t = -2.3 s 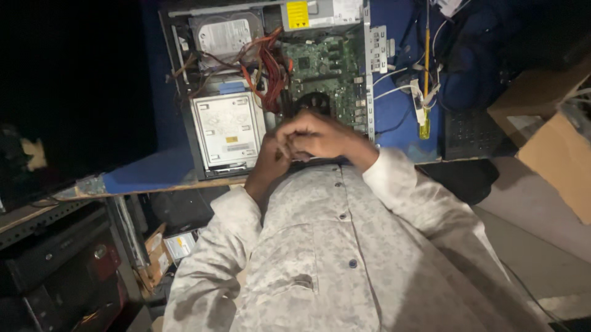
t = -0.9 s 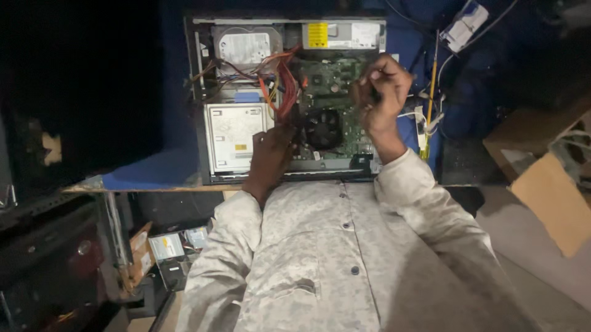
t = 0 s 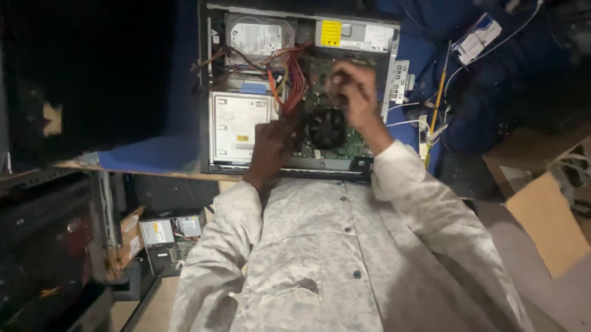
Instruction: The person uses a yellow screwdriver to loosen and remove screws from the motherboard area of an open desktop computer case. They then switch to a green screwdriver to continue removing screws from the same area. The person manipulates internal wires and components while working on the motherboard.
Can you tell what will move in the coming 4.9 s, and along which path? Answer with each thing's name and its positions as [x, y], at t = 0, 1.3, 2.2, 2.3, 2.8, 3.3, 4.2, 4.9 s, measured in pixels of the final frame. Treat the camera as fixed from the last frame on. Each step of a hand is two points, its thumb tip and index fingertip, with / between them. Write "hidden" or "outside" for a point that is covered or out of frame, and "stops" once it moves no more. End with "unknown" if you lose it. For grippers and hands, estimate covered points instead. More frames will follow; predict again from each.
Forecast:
green-handled screwdriver: [338, 95] [289, 137] [295, 134] [294, 134] [295, 133] [363, 188] [362, 179] [356, 180]
left hand: [294, 134]/[298, 118] [298, 135]/[300, 123] [303, 130]/[306, 122] [303, 130]/[306, 120] [304, 132]/[307, 123] [275, 137]/[272, 117] [276, 137]/[275, 120] [282, 138]/[283, 125]
right hand: [344, 80]/[331, 78] [298, 160]/[290, 134] [300, 152]/[299, 135] [303, 153]/[291, 141] [298, 137]/[306, 126] [379, 191]/[383, 183] [380, 185]/[384, 181] [370, 186]/[373, 180]

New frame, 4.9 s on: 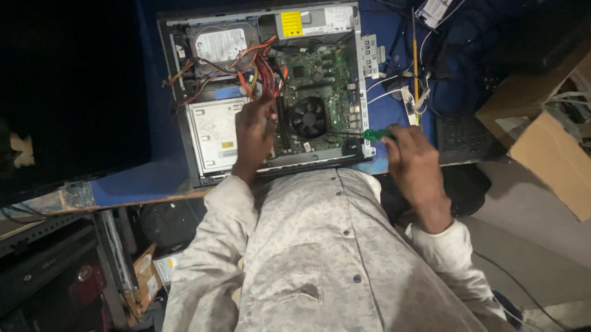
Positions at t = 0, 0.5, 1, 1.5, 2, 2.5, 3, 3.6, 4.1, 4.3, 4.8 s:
green-handled screwdriver: [368, 135] [344, 132] [340, 127] [341, 127] [340, 130] [341, 126] [337, 137] [389, 127] [384, 106] [379, 105] [371, 98]
left hand: [276, 113]/[274, 98] [344, 137]/[354, 125] [339, 134]/[349, 116] [342, 133]/[350, 118] [340, 137]/[348, 119] [340, 134]/[348, 115] [336, 141]/[348, 130] [326, 132]/[320, 95] [314, 136]/[300, 92] stops
right hand: [386, 137]/[388, 128] [348, 137]/[354, 117] [343, 131]/[358, 124] [347, 133]/[360, 125] [344, 140]/[361, 133] [348, 137]/[360, 126] [359, 152]/[351, 131] [405, 121]/[416, 123] [405, 102]/[412, 107] [396, 100]/[401, 106] [383, 93]/[394, 93]

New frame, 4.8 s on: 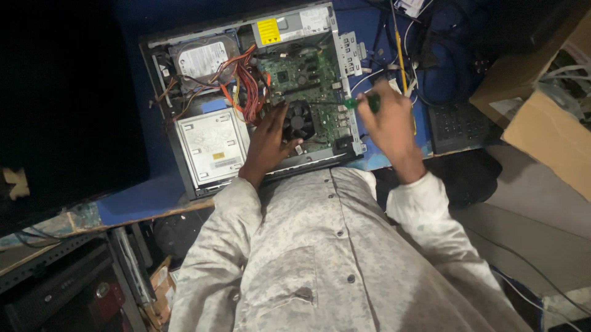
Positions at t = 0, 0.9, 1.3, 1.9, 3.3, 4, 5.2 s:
green-handled screwdriver: [349, 103] hidden hidden hidden hidden hidden [317, 90]
left hand: [302, 142]/[285, 101] [305, 103]/[305, 90] [310, 100]/[315, 87] [314, 109]/[316, 95] [313, 103]/[317, 85] [312, 103]/[316, 81] [321, 96]/[328, 88]
right hand: [360, 97]/[371, 96] [315, 103]/[305, 84] [311, 94]/[313, 76] [321, 108]/[315, 85] [315, 85]/[331, 80] [321, 101]/[319, 90] [318, 99]/[319, 75]

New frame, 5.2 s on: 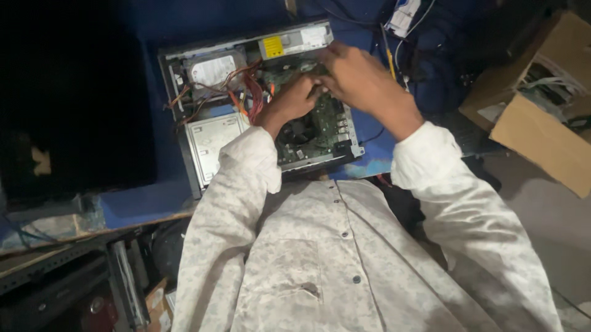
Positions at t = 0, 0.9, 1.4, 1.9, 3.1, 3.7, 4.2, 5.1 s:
green-handled screwdriver: [319, 81] [321, 84] [219, 131] [221, 148] [241, 150] [253, 150] [260, 151] [284, 152]
left hand: [323, 91]/[329, 85] [326, 96]/[326, 86] [214, 128]/[212, 122] [215, 146]/[217, 142] [254, 150]/[252, 145] [265, 150]/[265, 146] [272, 150]/[274, 147] [293, 154]/[294, 152]
right hand: [321, 81]/[322, 60] [331, 71]/[344, 58] [377, 147]/[373, 147] [363, 151]/[359, 149] [359, 149]/[357, 148] [359, 149]/[358, 148] [359, 149]/[358, 148] [329, 148]/[323, 126]

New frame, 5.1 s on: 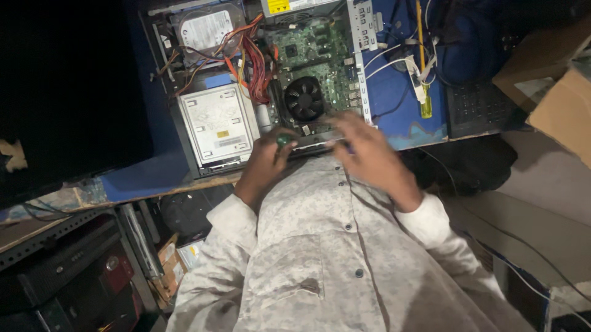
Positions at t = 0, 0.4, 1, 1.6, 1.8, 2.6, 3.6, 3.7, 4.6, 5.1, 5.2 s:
green-handled screwdriver: [284, 140] hidden hidden hidden hidden hidden [363, 22] [361, 27] [357, 26] [354, 26] [331, 18]
left hand: [293, 143]/[295, 140] [296, 146]/[300, 137] [299, 155]/[301, 149] [301, 154]/[306, 142] [299, 152]/[307, 135] [297, 153]/[303, 142] [274, 127]/[266, 110] [275, 126]/[266, 110] [277, 131]/[269, 114] [351, 37]/[351, 14] [341, 29]/[336, 8]
right hand: [333, 144]/[328, 119] [311, 153]/[293, 137] [308, 155]/[297, 138] [316, 155]/[310, 139] [310, 156]/[305, 135] [295, 156]/[302, 137] [371, 9]/outside [369, 10]/outside [369, 18]/outside [372, 26]/outside outside

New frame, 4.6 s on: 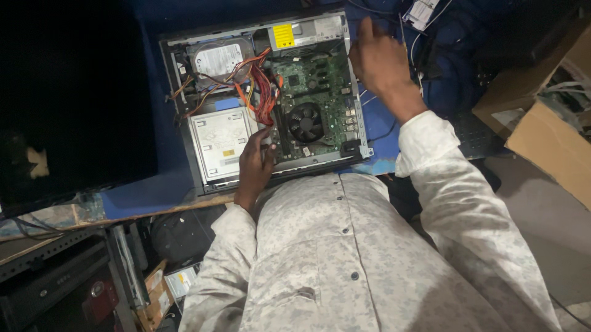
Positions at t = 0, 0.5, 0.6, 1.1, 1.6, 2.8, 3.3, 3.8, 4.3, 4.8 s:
green-handled screwdriver: [347, 52] [344, 51] [324, 45] [303, 46] [311, 38] [326, 16] [340, 16] hidden hidden hidden
left hand: [274, 144]/[267, 129] [342, 61]/[342, 43] [333, 54]/[329, 37] [314, 50]/[299, 30] [322, 44]/[317, 33] [342, 6]/[341, 6] [360, 9]/[357, 12] [361, 31]/[361, 20] [359, 34]/[365, 16] [353, 34]/[363, 19]
right hand: [357, 47]/[368, 28] [360, 50]/[364, 24] [401, 8]/[397, 4] [354, 42]/[372, 25] [342, 65]/[360, 43] [376, 22]/[363, 34] [374, 24]/[369, 35] [373, 31]/[364, 17] [363, 24]/[360, 12] [358, 32]/[359, 21]

